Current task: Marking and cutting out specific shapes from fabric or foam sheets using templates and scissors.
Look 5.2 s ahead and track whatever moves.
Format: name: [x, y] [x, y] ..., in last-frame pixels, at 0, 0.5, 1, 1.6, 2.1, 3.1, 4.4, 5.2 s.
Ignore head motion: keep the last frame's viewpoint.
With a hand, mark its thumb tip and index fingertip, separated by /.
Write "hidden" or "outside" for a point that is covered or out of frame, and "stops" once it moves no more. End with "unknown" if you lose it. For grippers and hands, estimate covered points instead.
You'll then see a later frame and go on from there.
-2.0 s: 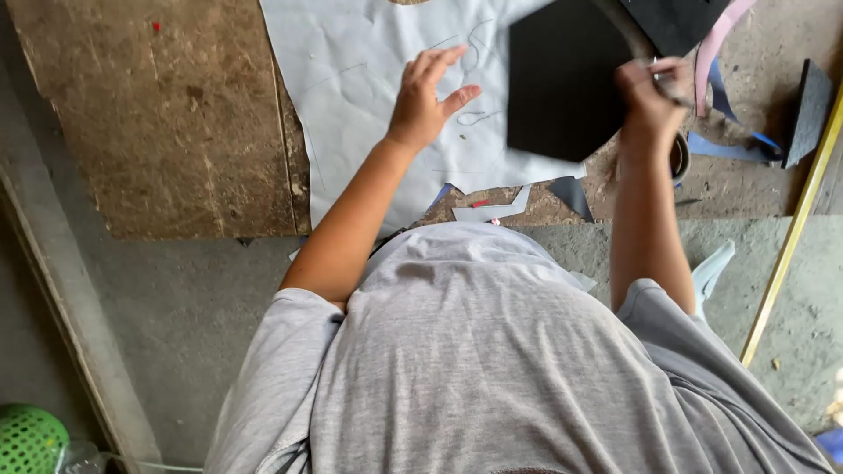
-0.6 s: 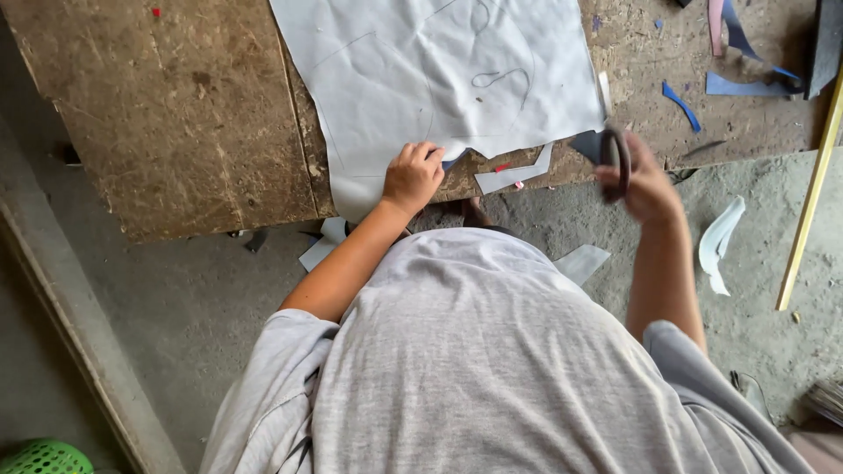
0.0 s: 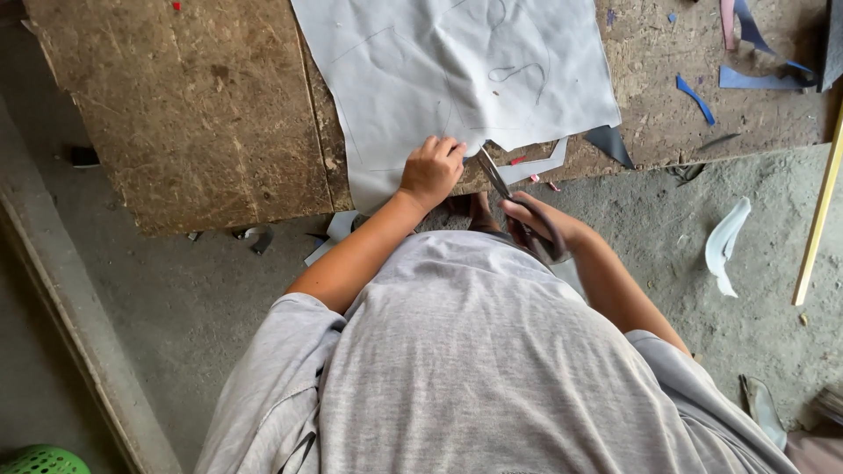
large dark-handled scissors: [519, 208] [493, 191] [473, 168] [458, 133] [439, 107] [419, 57] [431, 169] [427, 161]
large light grey fabric sheet: [454, 79] [448, 78] [434, 80] [410, 83] [386, 74] [333, 100] [325, 113] [330, 111]
left hand: [457, 158]/[463, 148] [460, 160]/[464, 152] [458, 164]/[454, 165] [454, 171]/[444, 174] [452, 164]/[454, 155] [445, 171]/[446, 168] [423, 155]/[425, 138] [433, 162]/[433, 142]
right hand: [499, 201]/[502, 219] [478, 177]/[480, 201] [462, 141]/[466, 167] [449, 109]/[458, 131] [418, 93]/[431, 109] [395, 20]/[410, 47] [429, 145]/[440, 164] [425, 134]/[437, 151]

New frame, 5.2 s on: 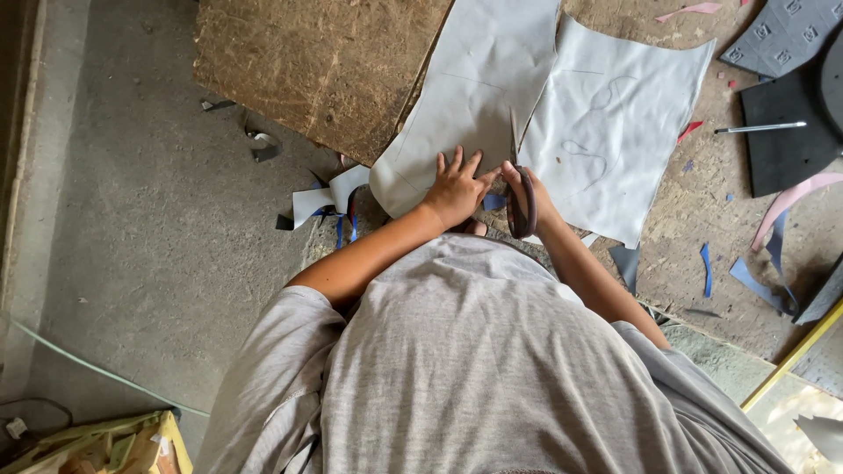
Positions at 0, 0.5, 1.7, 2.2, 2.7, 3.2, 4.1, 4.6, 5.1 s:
large dark-handled scissors: [519, 184] [527, 173] [567, 198] [509, 188] [501, 186] [489, 177] [468, 155] [461, 147] [451, 141]
large light grey fabric sheet: [474, 92] [471, 89] [507, 96] [493, 86] [500, 88] [496, 84] [488, 79] [489, 75] [484, 70]
left hand: [489, 185]/[500, 170] [491, 191]/[502, 177] [456, 177]/[459, 182] [472, 182]/[444, 147] [457, 172]/[438, 165] [455, 169]/[446, 177] stops
right hand: [507, 160]/[502, 179] [509, 151]/[509, 172] [549, 180]/[549, 190] [485, 189]/[496, 196] [474, 184]/[489, 192] [462, 180]/[481, 185] [442, 165]/[465, 171] [435, 154]/[458, 158] [427, 146]/[451, 153]

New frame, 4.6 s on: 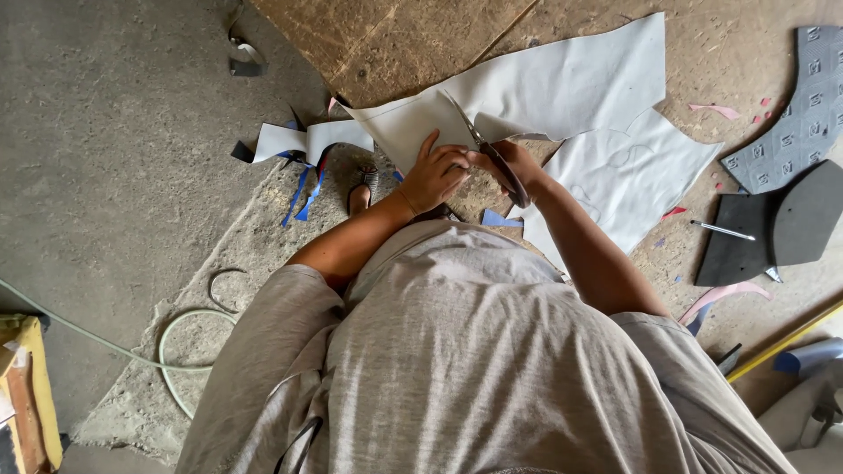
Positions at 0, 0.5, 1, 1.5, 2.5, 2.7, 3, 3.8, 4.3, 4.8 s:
large dark-handled scissors: [490, 155] [484, 146] [586, 172] [716, 310] [646, 329] [580, 315] [568, 291] [572, 282] [570, 275] [584, 266]
large light grey fabric sheet: [533, 92] [532, 85] [561, 85] stops
rounded grey fabric panel with black reverse: hidden hidden [459, 166] [568, 191] [675, 212] [585, 174] [610, 174] [589, 174] [592, 178] [602, 188]
left hand: [471, 173]/[466, 174] [471, 172]/[465, 174] [531, 219]/[524, 210] [596, 111]/[578, 92] [606, 175]/[607, 139] [530, 154]/[531, 119] [568, 188]/[601, 174] [567, 225]/[572, 226] [577, 231]/[576, 232] [589, 247]/[583, 246]
right hand: [464, 154]/[482, 165] [459, 143]/[477, 158] [580, 173]/[562, 186] [716, 303]/[696, 295] [651, 309]/[648, 313] [582, 294]/[568, 299] [574, 271]/[549, 285] [577, 258]/[557, 274] [579, 256]/[553, 267] [590, 242]/[565, 255]

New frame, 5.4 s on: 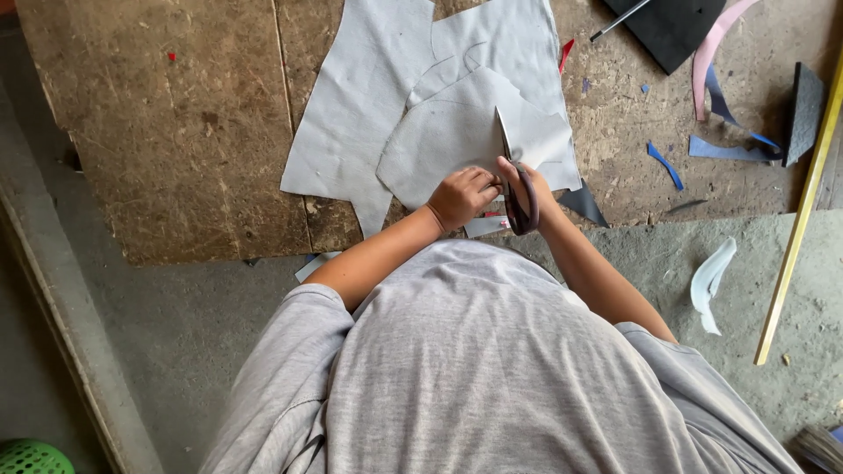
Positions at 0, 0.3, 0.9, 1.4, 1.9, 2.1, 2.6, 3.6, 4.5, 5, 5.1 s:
large dark-handled scissors: [515, 178] [514, 167] [531, 216] [509, 198] [508, 199] [507, 196] [514, 188] [530, 181] [541, 158] [578, 141] [600, 150]
rounded grey fabric panel with black reverse: [454, 134] [450, 141] [441, 125] [435, 125] [438, 127] [439, 128] [444, 135] [451, 136] [454, 140] [448, 133] [448, 133]
black and grey fabric offcut: hidden hidden [498, 180] [498, 180] [498, 180] [498, 180] [498, 180] [498, 180] [498, 180] [597, 115] [612, 124]
left hand: [502, 186]/[496, 190] [496, 191]/[494, 192] [447, 198]/[449, 183] [475, 165]/[474, 161] [483, 168]/[480, 167] [485, 174]/[483, 171] [491, 183]/[487, 183] [477, 193]/[476, 192] [475, 202]/[474, 200] [486, 176]/[486, 169] [487, 129]/[496, 118]
right hand: [500, 157]/[504, 179] [500, 145]/[507, 168] [509, 212]/[519, 224] [490, 180]/[497, 199] [492, 181]/[496, 201] [489, 175]/[493, 195] [498, 169]/[502, 187] [513, 159]/[517, 177] [514, 153]/[527, 168] [562, 121]/[567, 140] [592, 130]/[590, 149]

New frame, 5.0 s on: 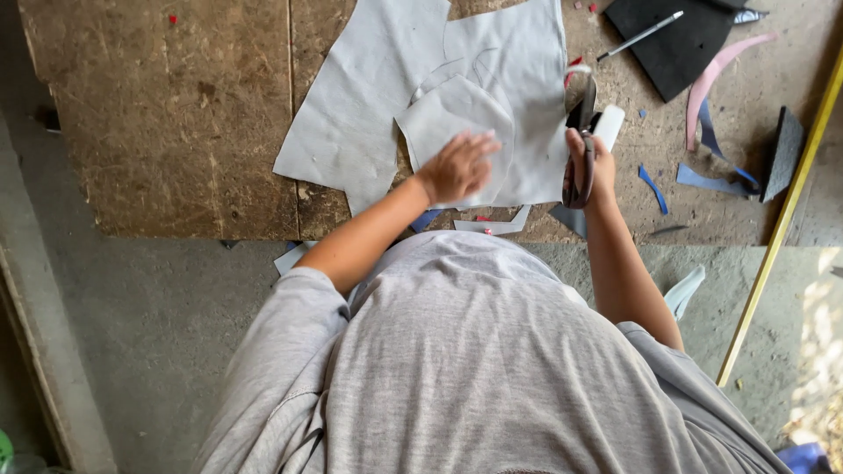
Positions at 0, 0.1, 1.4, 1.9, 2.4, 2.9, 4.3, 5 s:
large dark-handled scissors: [581, 151] [602, 161] [542, 248] [528, 248] [542, 233] [555, 216] [563, 220] [592, 206]
rounded grey fabric panel with black reverse: [454, 129] [454, 130] [496, 110] [492, 120] [528, 37] [544, 36] [593, 97] [593, 131]
black and grey fabric offcut: [602, 128] [621, 141] stops
left hand: [488, 176]/[488, 169] [492, 130]/[502, 120] [450, 120]/[452, 94] [475, 139]/[469, 111] [515, 93]/[486, 28] [540, 127]/[495, 28] [523, 183]/[519, 73] [520, 215]/[531, 115]
right hand: [568, 130]/[570, 149] [597, 141]/[592, 160] [525, 239]/[533, 235] [512, 241]/[518, 236] [528, 228]/[525, 210] [528, 222]/[543, 182] [543, 220]/[548, 199] [576, 202]/[577, 168]

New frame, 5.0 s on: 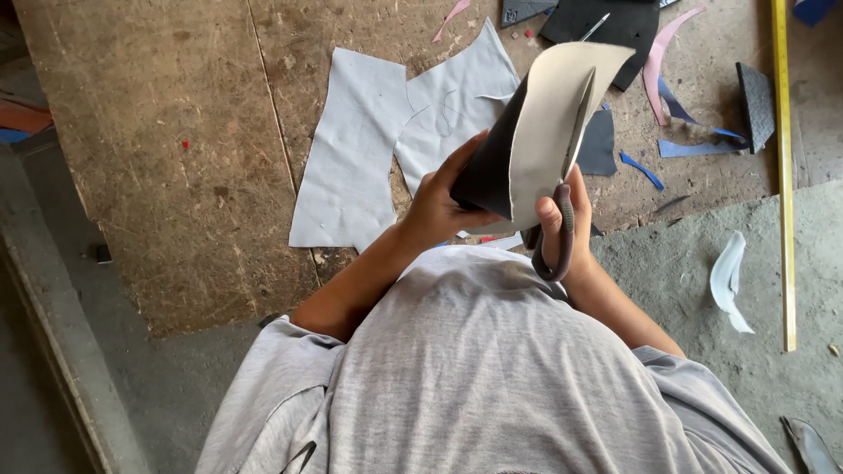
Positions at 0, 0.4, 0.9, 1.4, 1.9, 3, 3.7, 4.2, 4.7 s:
large dark-handled scissors: [562, 195] [571, 183] [601, 163] [552, 229] [547, 268] [521, 249] [516, 242] [514, 237] [515, 224]
grey fabric piece with pen scribbles: [452, 112] [452, 112] [452, 112] [452, 112] [452, 112] [452, 112] [477, 128] [469, 136] [456, 141]
rounded grey fabric panel with black reverse: [540, 132] [535, 145] [483, 120] hidden hidden hidden hidden hidden hidden
thin black fabric strip: hidden [605, 85] [518, 127] [518, 127] [518, 127] [523, 124] [511, 119] stops
left hand: [504, 221]/[482, 134] [501, 228]/[482, 147] [468, 201]/[440, 115] [392, 95]/[348, 58] [487, 239]/[496, 206] [478, 141]/[498, 120] [500, 209]/[498, 206] [500, 219]/[495, 220] [494, 235]/[490, 234]
right hand: [545, 195]/[542, 167] [551, 189]/[550, 156] [600, 165]/[571, 155] [527, 225]/[535, 218] [528, 262]/[539, 283] [507, 236]/[506, 256] [510, 224]/[501, 245] [508, 215]/[496, 236] [509, 201]/[507, 228]

